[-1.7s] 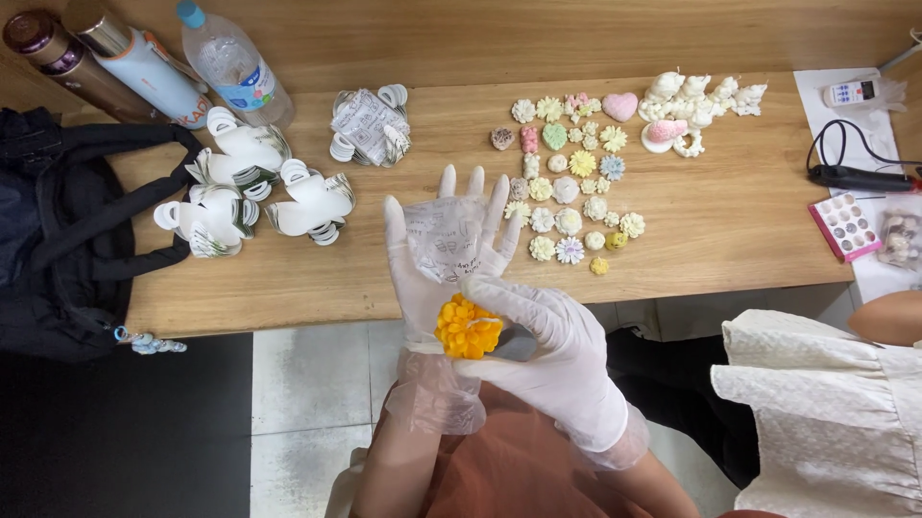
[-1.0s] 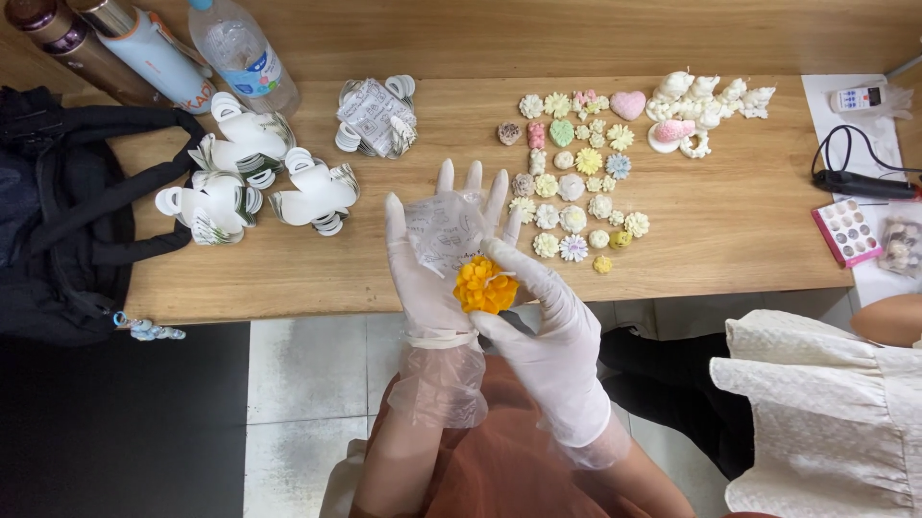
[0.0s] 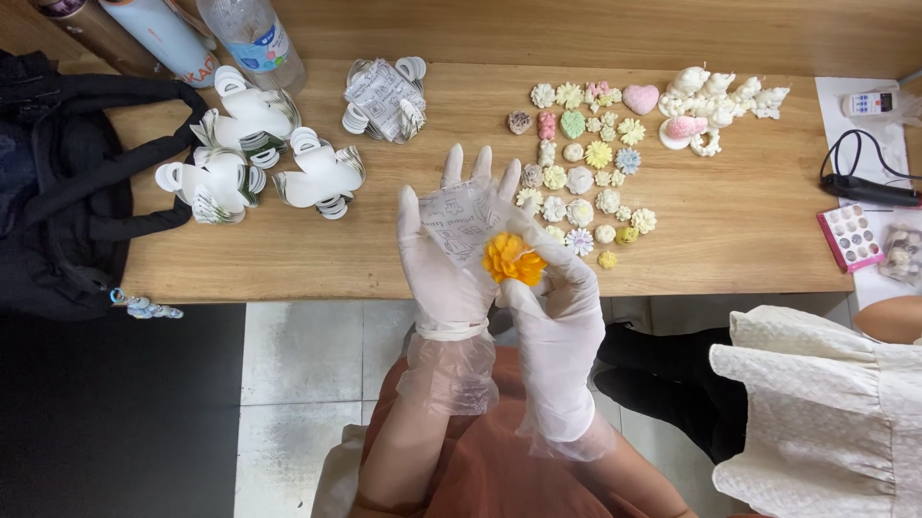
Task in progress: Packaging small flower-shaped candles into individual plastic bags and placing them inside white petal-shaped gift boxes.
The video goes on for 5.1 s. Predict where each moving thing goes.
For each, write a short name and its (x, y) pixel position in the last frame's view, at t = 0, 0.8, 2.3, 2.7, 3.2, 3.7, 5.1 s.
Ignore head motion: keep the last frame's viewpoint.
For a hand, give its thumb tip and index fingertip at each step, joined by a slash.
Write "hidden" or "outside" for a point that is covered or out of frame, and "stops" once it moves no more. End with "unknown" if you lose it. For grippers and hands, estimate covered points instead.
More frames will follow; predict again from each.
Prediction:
orange flower candle: (513, 259) (486, 246) (474, 211) (479, 203) (486, 210) (513, 221) (518, 306)
small printed plastic bag: (464, 223) (469, 223) (465, 203) (473, 201) (481, 210) (509, 222) (521, 301)
left hand: (399, 192)/(458, 145) (411, 192)/(457, 148) (436, 190)/(450, 148) (451, 193)/(463, 152) (478, 203)/(475, 155) (505, 215)/(504, 172) (500, 286)/(506, 231)
right hand: (507, 283)/(537, 245) (490, 274)/(520, 254) (486, 269)/(487, 238) (483, 276)/(484, 229) (523, 256)/(569, 232) (558, 233)/(568, 223) (540, 260)/(538, 256)

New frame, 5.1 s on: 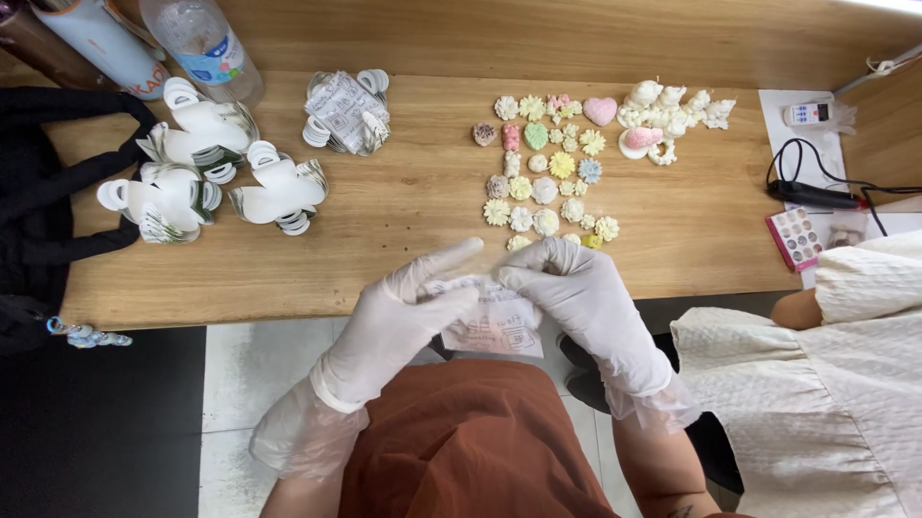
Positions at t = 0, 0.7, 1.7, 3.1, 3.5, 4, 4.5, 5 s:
orange flower candle: (487, 322) (478, 347) (441, 345) (477, 248) (479, 280) (464, 278) (475, 278) (496, 259)
small printed plastic bag: (490, 317) (481, 344) (444, 329) (464, 258) (466, 288) (456, 282) (468, 280) (491, 262)
left hand: (468, 302)/(473, 247) (445, 307)/(465, 285) (435, 313)/(439, 276) (440, 238)/(473, 228) (446, 287)/(456, 269) (459, 304)/(466, 283) (475, 305)/(483, 281) (470, 309)/(477, 290)
right hand: (507, 275)/(506, 270) (503, 288)/(491, 276) (540, 285)/(528, 270) (526, 266)/(527, 236) (487, 254)/(493, 255) (460, 246)/(470, 251) (480, 247)/(492, 257) (512, 227)/(511, 244)

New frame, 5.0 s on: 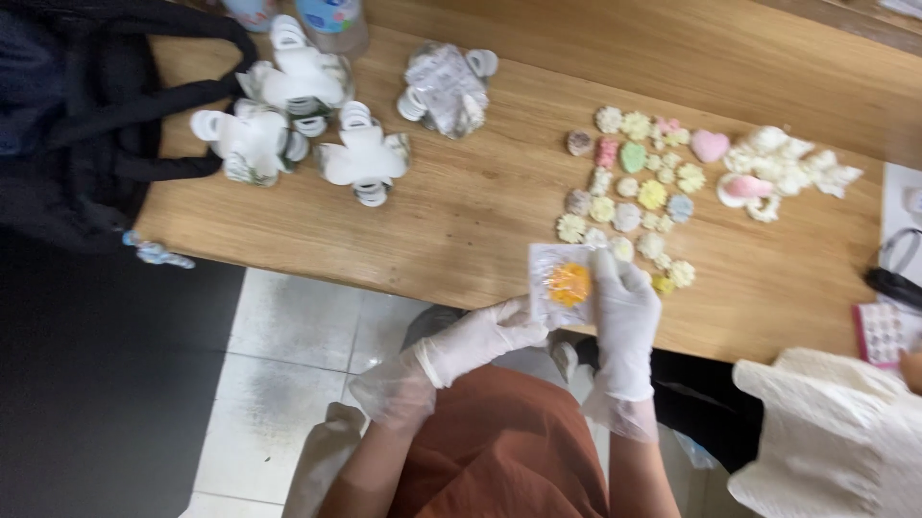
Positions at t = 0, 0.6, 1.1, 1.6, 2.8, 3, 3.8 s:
orange flower candle: (569, 283) (585, 280) (581, 280) (580, 282) (575, 290) (581, 292) (497, 295)
small printed plastic bag: (563, 285) (581, 279) (577, 279) (576, 281) (574, 290) (580, 292) (498, 297)
white and green petal gift box: (363, 155) (363, 155) (359, 155) (361, 157) (349, 148) (372, 134) (485, 265)
left hand: (530, 327)/(538, 307) (373, 192)/(342, 162) (378, 191)/(354, 166) (375, 202)/(365, 190) (346, 153)/(343, 147) (390, 198)/(392, 182) (453, 296)/(449, 273)
right hand: (597, 255)/(589, 271) (622, 256)/(609, 265) (621, 255)/(607, 264) (619, 259)/(605, 269) (613, 271)/(604, 280) (621, 273)/(609, 281) (531, 275)/(513, 281)

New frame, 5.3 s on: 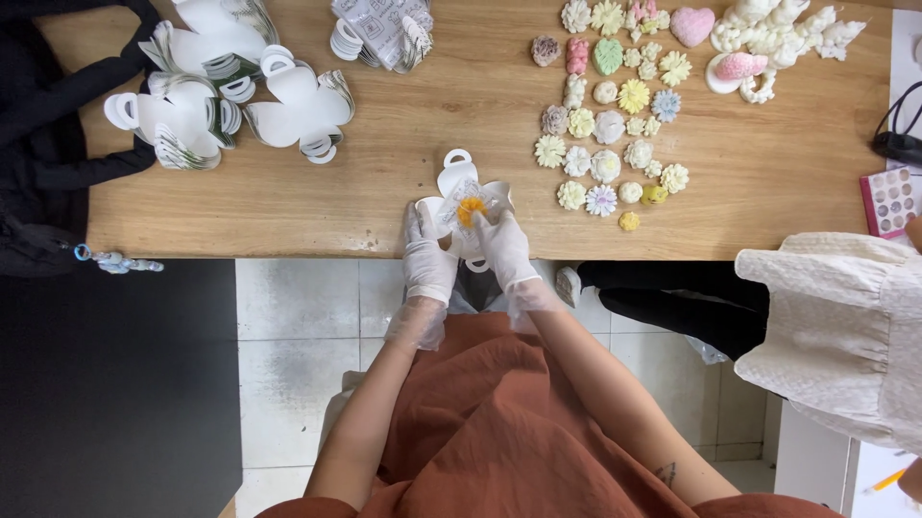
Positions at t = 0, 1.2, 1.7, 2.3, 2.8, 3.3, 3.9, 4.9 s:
orange flower candle: (471, 211) (474, 213) (465, 227) (481, 195) (483, 191) (483, 191) (490, 186) (490, 186)
small printed plastic bag: (467, 209) (472, 213) (465, 226) (479, 195) (481, 191) (480, 191) (488, 186) (488, 186)
white and green petal gift box: (465, 210) (471, 213) (461, 226) (477, 195) (475, 194) (475, 193) (487, 187) (487, 187)
left hand: (457, 238)/(416, 201) (470, 268)/(436, 218) (461, 291)/(445, 248) (467, 219)/(459, 183) (469, 232)/(439, 178) (469, 234)/(441, 177) (451, 210)/(413, 172) (464, 210)/(428, 190)
right hand: (478, 212)/(490, 211) (505, 246)/(522, 257) (496, 248)/(500, 261) (500, 193)/(503, 173) (500, 193)/(515, 182) (503, 188)/(510, 177) (533, 171)/(551, 156) (543, 202)/(553, 203)

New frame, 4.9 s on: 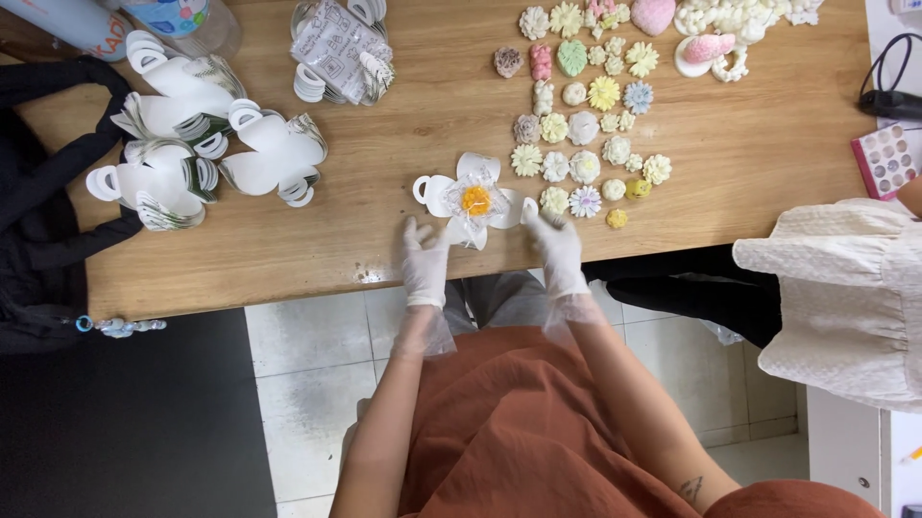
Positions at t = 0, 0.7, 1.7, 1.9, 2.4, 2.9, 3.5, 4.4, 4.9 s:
white and green petal gift box: (473, 201) (473, 201) (468, 202) (468, 203) (465, 204) (462, 208) (465, 210) (459, 231) (464, 243)
left hand: (449, 231)/(412, 215) (455, 200)/(426, 191) (482, 233)/(460, 178) (480, 226)/(463, 179) (468, 220)/(460, 182) (474, 230)/(470, 188) (481, 227)/(474, 191) (473, 245)/(457, 217) (449, 240)/(453, 242)
right hand: (526, 213)/(538, 211) (495, 200)/(514, 200) (482, 215)/(496, 190) (484, 219)/(489, 187) (473, 228)/(477, 200) (470, 225)/(474, 204) (471, 216)/(482, 215) (468, 233)/(477, 229) (476, 243)/(468, 224)

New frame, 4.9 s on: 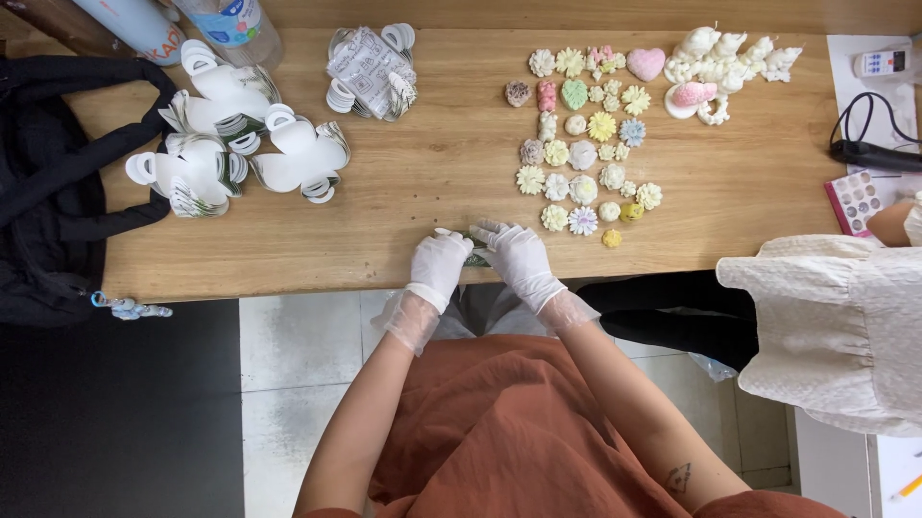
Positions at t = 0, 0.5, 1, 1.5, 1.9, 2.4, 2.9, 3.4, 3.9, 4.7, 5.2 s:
white and green petal gift box: (471, 246) (462, 245) (463, 245) (467, 247) (469, 245) (473, 240) (481, 237) (481, 240) (482, 243) (455, 246) (438, 244)
left hand: (456, 247)/(459, 249) (447, 257)/(411, 232) (452, 251)/(431, 227) (461, 254)/(450, 226) (460, 256)/(454, 223) (471, 243)/(458, 220) (480, 237)/(470, 229) (481, 236)/(471, 234) (486, 242)/(478, 238) (447, 228)/(448, 211) (401, 278)/(412, 250)
right hand: (481, 249)/(474, 232) (473, 246)/(470, 234) (472, 247)/(470, 234) (478, 250)/(476, 239) (472, 248)/(475, 241) (488, 238)/(479, 222) (488, 228)/(487, 223) (488, 229)/(484, 215) (491, 233)/(483, 221) (485, 235)/(472, 207) (460, 248)/(452, 215)

